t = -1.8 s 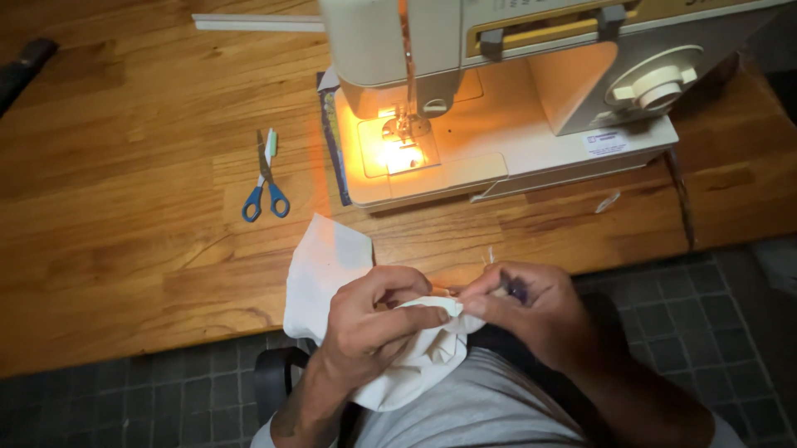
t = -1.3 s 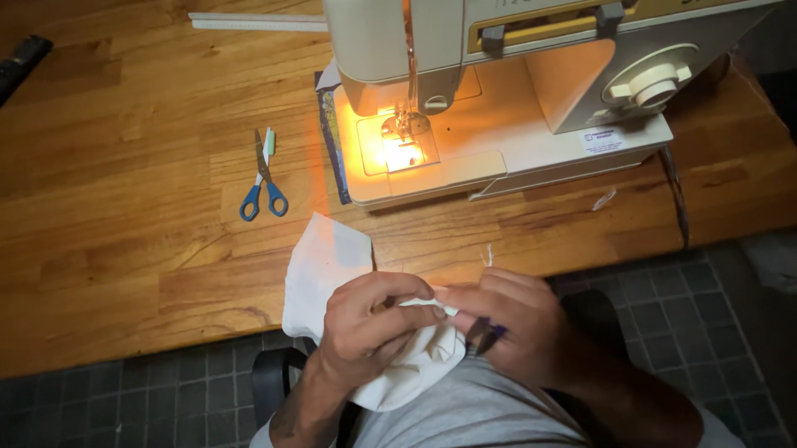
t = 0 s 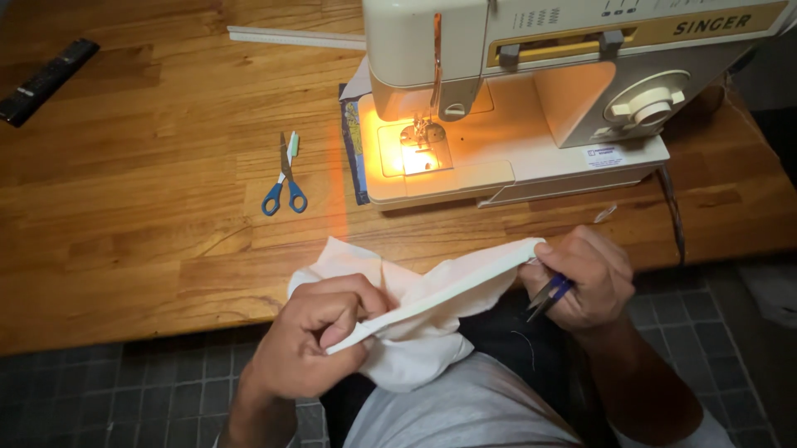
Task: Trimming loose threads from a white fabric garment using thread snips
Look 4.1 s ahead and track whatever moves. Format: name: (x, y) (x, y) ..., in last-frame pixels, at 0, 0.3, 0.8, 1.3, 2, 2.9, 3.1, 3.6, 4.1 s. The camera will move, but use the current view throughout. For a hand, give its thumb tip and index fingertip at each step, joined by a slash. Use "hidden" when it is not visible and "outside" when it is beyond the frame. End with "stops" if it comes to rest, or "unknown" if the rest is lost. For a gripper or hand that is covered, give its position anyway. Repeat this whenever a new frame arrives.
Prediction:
white fabric garment: (411, 317) (416, 310) (394, 303) (396, 301) (376, 256) (354, 255) (364, 249) (357, 246) (377, 249)
purple thread snips: (550, 294) (560, 304) (547, 315) (550, 297) (525, 292) (524, 306) (533, 318) (575, 263) (590, 244)
left hand: (366, 337)/(321, 342) (385, 319)/(376, 301) (348, 296)/(355, 299) (329, 273)/(313, 259) (272, 299)/(265, 301) (475, 309)/(475, 275) (478, 270)/(480, 267) (472, 266)/(469, 259) (345, 289)/(352, 281)
right hand: (524, 256)/(543, 250) (536, 262)/(556, 253) (527, 269)/(540, 269) (526, 254)/(546, 259) (513, 253)/(521, 259) (499, 264)/(503, 260) (501, 261)/(506, 269) (531, 240)/(541, 203) (552, 219)/(549, 207)

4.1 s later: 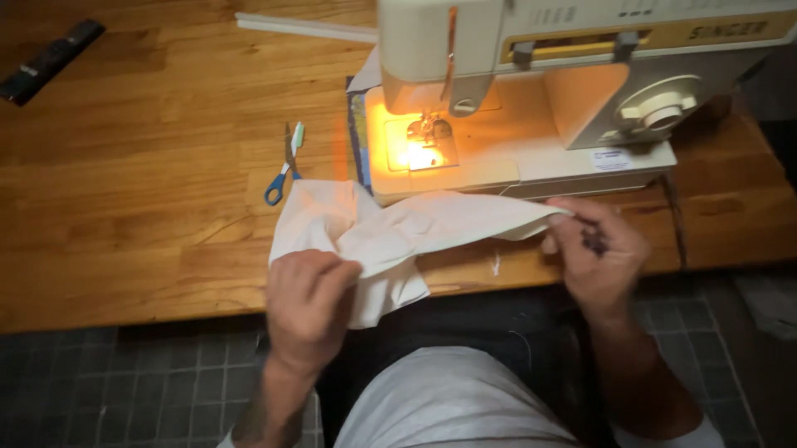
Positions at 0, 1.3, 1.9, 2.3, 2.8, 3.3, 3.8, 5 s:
white fabric garment: (380, 236) (385, 246) (372, 245) (388, 244) (396, 247) (397, 262) stops
purple thread snips: (594, 240) (641, 223) (641, 220) (639, 208) (666, 208) (537, 258) (461, 273) (462, 269)
left hand: (346, 275)/(354, 267) (258, 286)/(272, 297) (258, 304)/(267, 313) (280, 271)/(281, 271) (264, 247)/(275, 241) (323, 229)/(323, 243) (360, 246)/(362, 251) (379, 250)/(384, 258)
right hand: (557, 214)/(554, 201) (600, 198)/(607, 192) (598, 199)/(608, 193) (599, 202)/(600, 219) (630, 203)/(623, 198) (491, 261)/(499, 214) (440, 283)/(456, 246) (445, 276)/(459, 253)

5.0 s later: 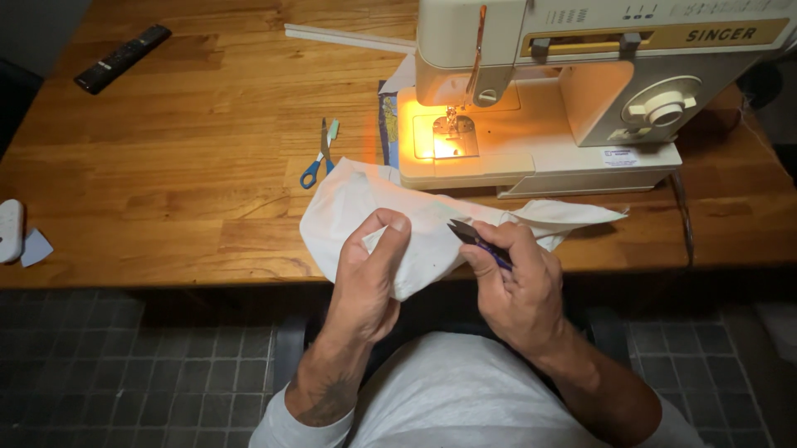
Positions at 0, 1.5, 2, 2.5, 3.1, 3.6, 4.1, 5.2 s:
white fabric garment: (423, 230) (398, 235) (396, 232) (397, 218) (436, 199) (440, 220) (444, 227) (430, 230)
purple thread snips: (481, 243) (520, 225) (545, 218) (486, 199) (564, 132) (590, 185) (586, 231) (674, 211)
left hand: (407, 223)/(410, 231) (309, 207)/(293, 191) (308, 207)/(302, 176) (380, 177)/(392, 133) (431, 225)/(424, 170) (423, 210)/(430, 214) (425, 217)/(426, 226) (362, 242)/(353, 233)
right hand: (466, 248)/(479, 229) (507, 226)/(516, 203) (533, 212)/(536, 196) (441, 199)/(455, 159) (520, 123)/(525, 126) (538, 196)/(544, 153) (548, 216)/(558, 202) (631, 201)/(646, 181)

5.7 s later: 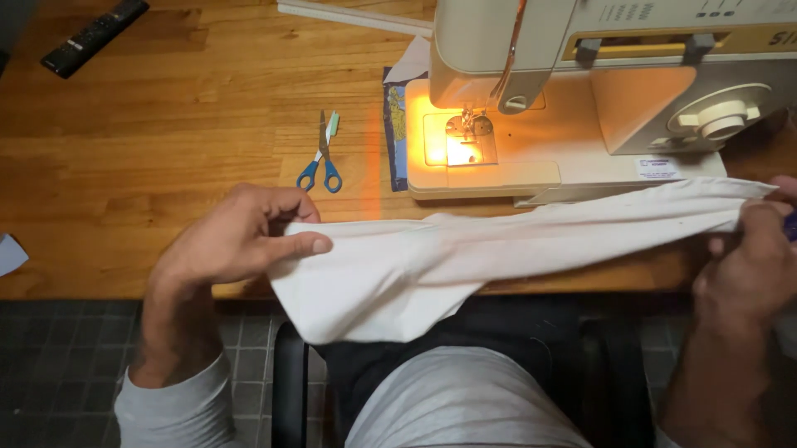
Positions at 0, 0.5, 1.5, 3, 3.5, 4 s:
white fabric garment: (448, 259) (450, 264) (439, 279) (481, 276) (483, 273) (486, 249)
purple thread snips: (790, 225) (699, 228) (520, 235) (601, 215) (590, 219) (498, 278)
left hand: (325, 247)/(311, 243) (275, 242)/(275, 246) (386, 241)/(385, 245) (415, 272)/(422, 242) (444, 267)/(437, 249) (452, 276)/(450, 260)
right hand: (752, 207)/(774, 187) (792, 200)/(769, 199) (476, 241)/(475, 226) (556, 217)/(555, 216) (552, 210)/(548, 203) (494, 296)/(494, 260)

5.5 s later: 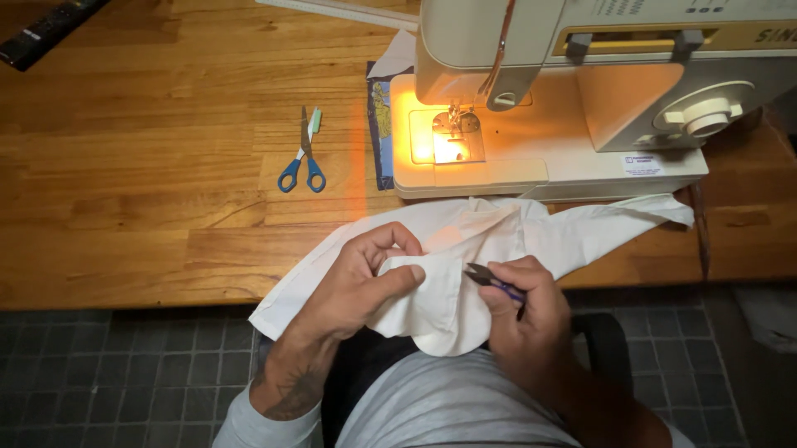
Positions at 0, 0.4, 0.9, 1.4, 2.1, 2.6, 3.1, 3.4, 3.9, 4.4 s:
white fabric garment: (455, 261) (451, 263) (455, 264) (450, 271) (475, 258) (466, 262) (503, 271) (501, 270) (490, 264) (466, 254)
purple thread snips: (496, 283) (491, 279) (519, 260) (510, 252) (600, 202) (600, 222) hidden hidden hidden (480, 302)
left hand: (424, 270)/(414, 266) (422, 268)/(414, 265) (419, 264)/(412, 260) (437, 267)/(436, 258) (313, 251)/(320, 238) (294, 229)/(296, 222) (459, 303)/(478, 260) (463, 283)/(449, 274) (412, 279)/(405, 291) (421, 300)/(410, 308)
right hand: (490, 290)/(497, 270) (485, 285)/(493, 272) (508, 266)/(519, 243) (465, 270)/(465, 241) (564, 207)/(574, 203) (560, 223)/(572, 221) (570, 317)/(569, 320) (570, 343)/(560, 335) (633, 438)/(560, 329) (479, 315)/(473, 287)

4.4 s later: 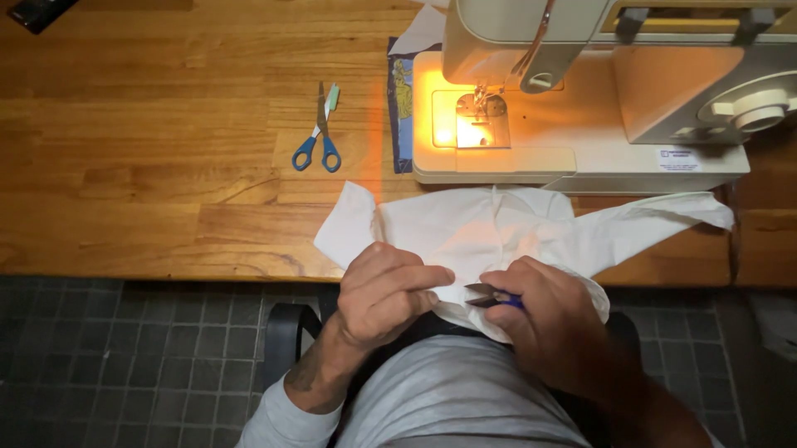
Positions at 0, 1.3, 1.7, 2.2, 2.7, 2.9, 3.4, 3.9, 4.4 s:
white fabric garment: (486, 246) (496, 248) (481, 262) (484, 256) (451, 245) (439, 241) (449, 220) (460, 203) (457, 201)
purple thread snips: (496, 296) (506, 302) (601, 253) (576, 183) (633, 184) (639, 171) (647, 159) (662, 143) (653, 143)
left hand: (436, 291)/(423, 299) (446, 268)/(442, 259) (383, 220)/(375, 239) (474, 217)/(463, 228) (345, 184)/(349, 197) (330, 178)/(330, 195) (339, 182)/(343, 182) (333, 194)/(345, 146) (333, 178)/(342, 137)
right hand: (494, 309)/(488, 280) (455, 356)/(492, 290) (558, 264)/(559, 257) (517, 208)/(511, 190) (575, 220)/(565, 202) (582, 205)/(570, 182) (581, 156)/(587, 146) (610, 121)/(615, 116) (601, 125)/(606, 120)

